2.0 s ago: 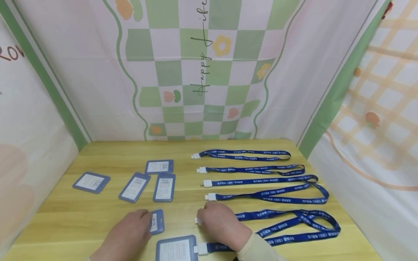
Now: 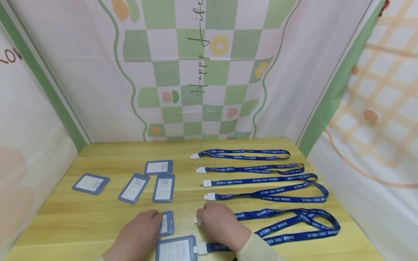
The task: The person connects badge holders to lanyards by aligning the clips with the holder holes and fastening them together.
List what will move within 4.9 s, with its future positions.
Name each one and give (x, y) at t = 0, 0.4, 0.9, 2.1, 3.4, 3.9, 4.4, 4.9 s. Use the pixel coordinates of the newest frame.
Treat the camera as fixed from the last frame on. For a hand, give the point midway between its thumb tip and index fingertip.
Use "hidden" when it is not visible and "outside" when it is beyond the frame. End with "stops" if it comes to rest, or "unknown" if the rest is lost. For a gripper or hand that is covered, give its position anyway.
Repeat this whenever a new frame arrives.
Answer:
blue badge holder: (163, 224) (165, 224) (166, 224) (168, 224) (170, 224) stops
left hand: (171, 226) (173, 228) (173, 227) (176, 228) (179, 227) stops

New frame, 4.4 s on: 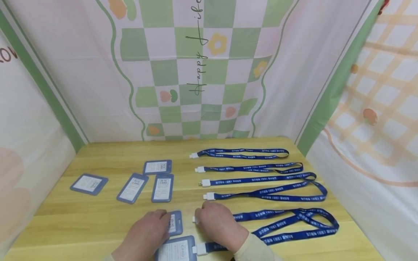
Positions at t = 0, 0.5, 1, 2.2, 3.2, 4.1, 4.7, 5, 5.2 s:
blue badge holder: (172, 224) (172, 224) (175, 223) (179, 224) (182, 225) stops
left hand: (181, 227) (181, 227) (183, 226) (186, 225) (190, 225) stops

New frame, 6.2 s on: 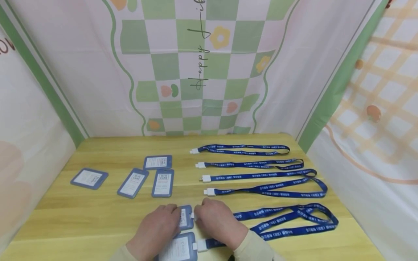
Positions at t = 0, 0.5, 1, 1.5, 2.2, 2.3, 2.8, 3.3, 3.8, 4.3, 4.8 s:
left hand: (190, 220) (189, 219) (189, 221) (189, 221) (188, 219) (188, 220) (189, 221) (189, 220) (192, 225) (194, 231) (194, 232)

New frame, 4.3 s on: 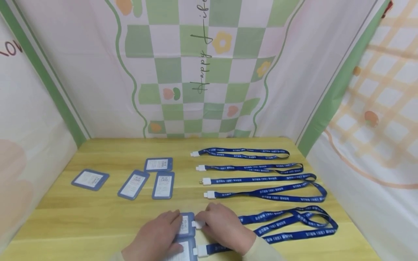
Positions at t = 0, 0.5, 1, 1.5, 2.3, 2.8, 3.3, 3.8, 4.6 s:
right hand: (204, 225) (205, 227) (205, 225) (207, 224) (217, 195) (217, 198) (217, 200) (217, 201) (216, 205)

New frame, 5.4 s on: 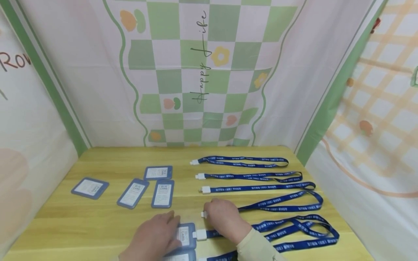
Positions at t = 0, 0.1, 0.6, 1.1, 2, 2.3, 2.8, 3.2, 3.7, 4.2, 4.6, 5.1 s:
left hand: (191, 232) (190, 230) (184, 214) (181, 203) (177, 197) (177, 198) (178, 203) (178, 203) (177, 206) stops

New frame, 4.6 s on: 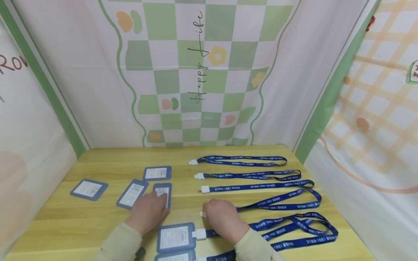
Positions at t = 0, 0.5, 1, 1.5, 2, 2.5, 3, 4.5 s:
blue badge holder: (161, 196) (160, 198) (159, 199) (160, 200) (160, 201) (163, 203) (165, 203) (170, 203)
left hand: (175, 209) (174, 209) (174, 208) (173, 208) (173, 211) (175, 213) (177, 214) (182, 213)

